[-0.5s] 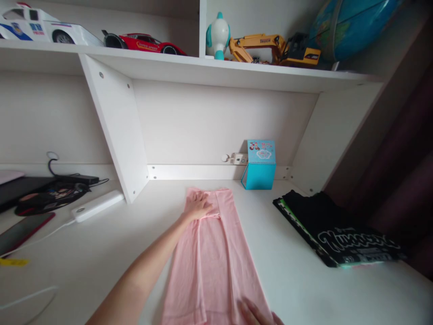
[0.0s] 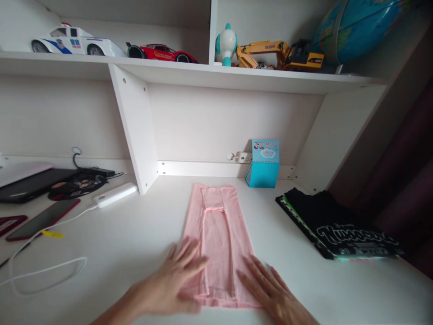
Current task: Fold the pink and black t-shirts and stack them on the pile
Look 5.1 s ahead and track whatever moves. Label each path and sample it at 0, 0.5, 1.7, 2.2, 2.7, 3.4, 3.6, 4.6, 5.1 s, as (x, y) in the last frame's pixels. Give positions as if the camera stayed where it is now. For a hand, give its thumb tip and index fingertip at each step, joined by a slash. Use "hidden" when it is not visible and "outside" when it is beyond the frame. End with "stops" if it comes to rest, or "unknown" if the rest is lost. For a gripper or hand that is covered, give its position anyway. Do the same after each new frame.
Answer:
pink t-shirt with lettering: (216, 244) (221, 242) (222, 207) (232, 228) (240, 224) (234, 246) (237, 248) (355, 208) (292, 200)
pile of folded t-shirts: (333, 226) (333, 226) (333, 226) (333, 226) (333, 226) (333, 226) (333, 226) (333, 226) (274, 212)
left hand: (196, 308)/(209, 257) (188, 254)/(183, 267) (201, 186)/(202, 184) (192, 213)/(205, 212) (220, 243)/(222, 241) (225, 245)/(221, 221) (208, 235)/(211, 226) (316, 198)/(308, 183) (278, 237)/(275, 223)
right hand: outside/(240, 276) (274, 270)/(264, 264) (244, 187)/(245, 185) (247, 259)/(235, 249) (253, 260)/(245, 254) (244, 243)/(248, 220) (265, 241)/(269, 236) (373, 194)/(372, 195) unknown

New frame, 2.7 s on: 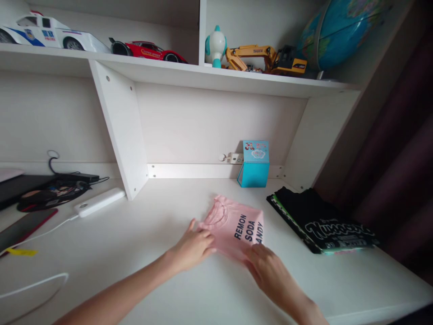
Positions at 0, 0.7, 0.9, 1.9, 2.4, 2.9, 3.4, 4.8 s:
pink t-shirt with lettering: (235, 227) (229, 250) (232, 251) (339, 206) (290, 202) (220, 197) (115, 189) (61, 251)
black t-shirt with colorful print: hidden hidden hidden hidden hidden hidden (189, 174) (191, 217)
pile of folded t-shirts: (318, 219) (318, 219) (318, 219) (318, 219) (256, 209) (198, 199) (143, 190) (111, 211)
left hand: (215, 248)/(217, 245) (220, 249)/(215, 224) (202, 240)/(205, 230) (305, 198)/(297, 183) (271, 237)/(268, 223) (185, 258)/(191, 248) (116, 222)/(108, 214) (180, 203)/(184, 202)
right hand: (248, 263)/(240, 258) (238, 246)/(242, 222) (259, 242)/(262, 237) (354, 192)/(353, 193) unknown

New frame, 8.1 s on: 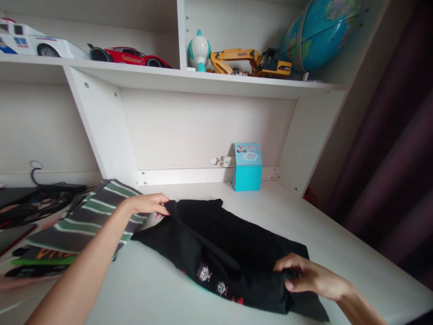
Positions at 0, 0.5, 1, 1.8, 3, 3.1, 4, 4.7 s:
black t-shirt with colorful print: (227, 253) (303, 184) (226, 253) (225, 250) (214, 241) (214, 240) (215, 253) (216, 262)
left hand: (170, 216)/(167, 219) (200, 142)/(203, 138) (176, 201)/(179, 196) (199, 211)/(195, 202) (198, 204)/(190, 196) (198, 203)/(189, 195) (198, 221)/(196, 208) (185, 205)/(182, 197)

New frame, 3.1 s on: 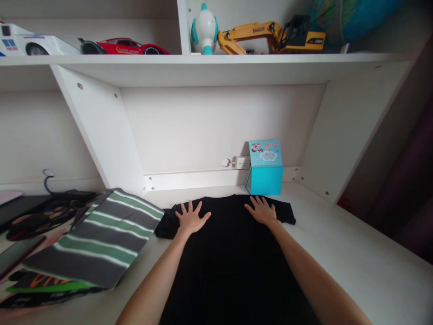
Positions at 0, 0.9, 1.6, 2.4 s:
black t-shirt with colorful print: (230, 255) (234, 278) (235, 287) (230, 273)
left hand: (209, 212)/(200, 202) (212, 237)/(208, 218) (196, 215)/(191, 205) (197, 225)/(191, 212)
right hand: (247, 204)/(252, 197) (261, 255)/(258, 231) unknown

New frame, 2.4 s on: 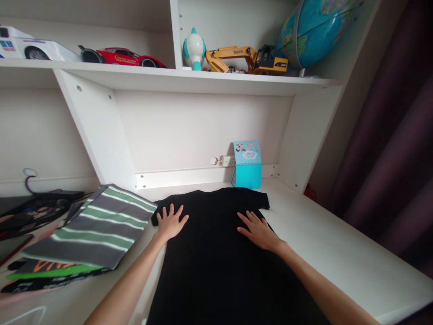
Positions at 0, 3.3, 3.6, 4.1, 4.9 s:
black t-shirt with colorful print: (216, 253) (222, 257) (209, 257) (207, 257) (199, 255)
left hand: (188, 215)/(182, 206) (200, 210)/(196, 201) (188, 209)/(185, 199) (192, 217)/(192, 207) (190, 216)/(194, 209)
right hand: (238, 228)/(239, 213) (184, 317)/(176, 301) outside/(151, 300) (241, 205)/(243, 204) (191, 188)/(195, 186)

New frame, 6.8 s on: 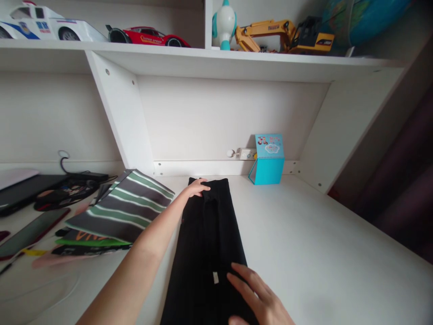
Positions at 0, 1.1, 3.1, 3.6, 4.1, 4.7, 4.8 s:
black t-shirt with colorful print: (211, 249) (214, 241) (212, 246) (212, 257) (217, 254) (212, 213) (212, 212)
left hand: (210, 190)/(209, 181) (226, 187)/(221, 180) (224, 235)/(226, 215) outside/(215, 324) (193, 296)/(218, 286) (192, 195)/(195, 194) (194, 189)/(195, 188)

